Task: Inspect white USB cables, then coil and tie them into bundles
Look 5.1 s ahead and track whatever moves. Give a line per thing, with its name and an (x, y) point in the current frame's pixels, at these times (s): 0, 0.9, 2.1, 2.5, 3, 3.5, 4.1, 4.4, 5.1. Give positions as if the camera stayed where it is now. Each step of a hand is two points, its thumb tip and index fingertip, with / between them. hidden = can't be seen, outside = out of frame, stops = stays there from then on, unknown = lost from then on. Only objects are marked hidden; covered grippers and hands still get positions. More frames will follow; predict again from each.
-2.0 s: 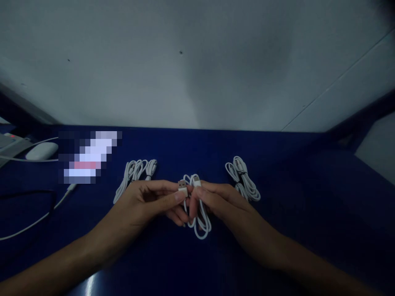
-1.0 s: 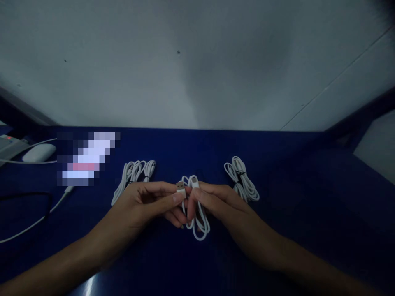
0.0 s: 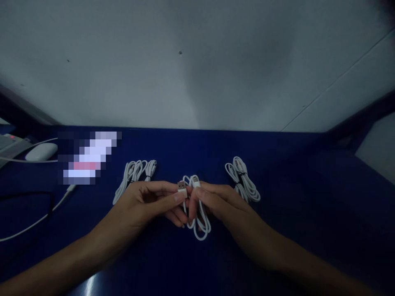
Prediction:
white USB cable: (197, 207) (197, 207) (197, 208) (197, 208) (197, 208) (202, 204) (198, 209) (197, 208) (203, 201)
left hand: (189, 194)/(192, 210) (189, 194)/(192, 209) (188, 193)/(191, 210) (189, 193)/(192, 210) (182, 189)/(185, 214) (171, 182)/(189, 181) (188, 204)/(178, 210) (186, 200)/(177, 211) (186, 193)/(192, 196)
right hand: (193, 185)/(195, 225) (193, 184)/(195, 223) (192, 186)/(196, 224) (193, 185)/(195, 225) (198, 177)/(187, 222) (201, 180)/(191, 200) (187, 205)/(194, 224) (188, 201)/(199, 224) (194, 190)/(204, 213)

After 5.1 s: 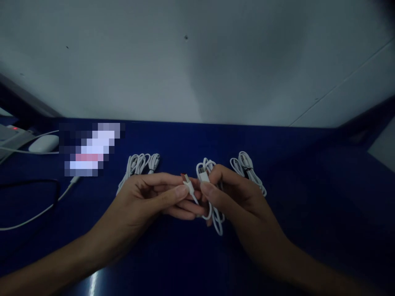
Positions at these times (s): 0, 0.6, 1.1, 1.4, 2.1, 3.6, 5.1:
white USB cable: (209, 196) (206, 199) (205, 201) (205, 201) (204, 202) (203, 202) (194, 209)
left hand: (191, 187)/(197, 190) (193, 191)/(194, 201) (195, 192)/(196, 202) (197, 192)/(195, 203) (196, 190)/(193, 203) (195, 196)/(193, 205) (189, 194)/(188, 199)
right hand: (200, 184)/(209, 208) (197, 190)/(208, 213) (197, 191)/(208, 214) (196, 193)/(207, 214) (195, 192)/(207, 215) (192, 194)/(207, 216) (190, 198)/(191, 219)

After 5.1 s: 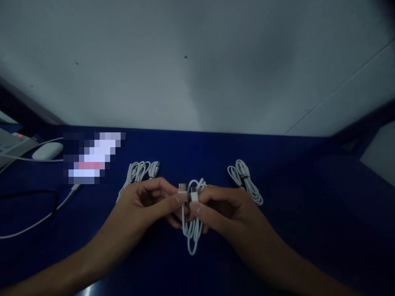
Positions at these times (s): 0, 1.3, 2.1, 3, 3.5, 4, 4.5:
right hand: (189, 205)/(189, 226) (189, 204)/(194, 227) (190, 201)/(196, 228) (191, 194)/(193, 221) (191, 199)/(195, 222) (192, 198)/(199, 224) (191, 197)/(193, 221)

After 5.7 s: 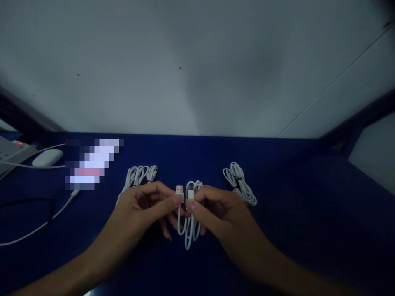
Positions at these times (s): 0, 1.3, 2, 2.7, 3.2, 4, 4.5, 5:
white USB cable: (189, 215) (193, 210) (193, 210) (195, 207) (196, 211) (196, 213) (201, 214) (202, 221)
left hand: (184, 203)/(183, 210) (185, 195)/(191, 194) (185, 197)/(188, 189) (174, 184)/(181, 209) (175, 197)/(179, 221) (177, 186)/(170, 215) (174, 181)/(186, 211) (183, 195)/(184, 252)
right hand: (186, 202)/(195, 224) (199, 184)/(195, 216) (197, 184)/(188, 214) (206, 176)/(200, 206) (203, 175)/(209, 209) (198, 176)/(197, 198) (198, 179)/(212, 228) (206, 178)/(229, 253)

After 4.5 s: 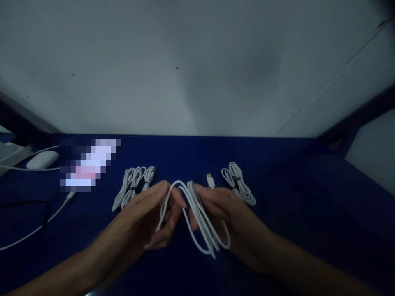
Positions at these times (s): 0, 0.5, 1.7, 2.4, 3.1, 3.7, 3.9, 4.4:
white USB cable: (197, 216) (198, 223) (194, 203) (193, 199) (190, 196) (192, 201) (192, 198) (192, 196)
left hand: (170, 182)/(183, 213) (180, 197)/(180, 255) (159, 178)/(183, 188) (157, 177)/(184, 185) (160, 176)/(181, 179) (168, 183)/(163, 217) (168, 185)/(164, 207) (162, 176)/(174, 188)
right hand: (194, 180)/(209, 230) (202, 179)/(225, 255) (220, 168)/(194, 160) (215, 165)/(190, 167) (198, 181)/(184, 188) (201, 181)/(186, 187) (201, 181)/(185, 189) (207, 178)/(185, 187)

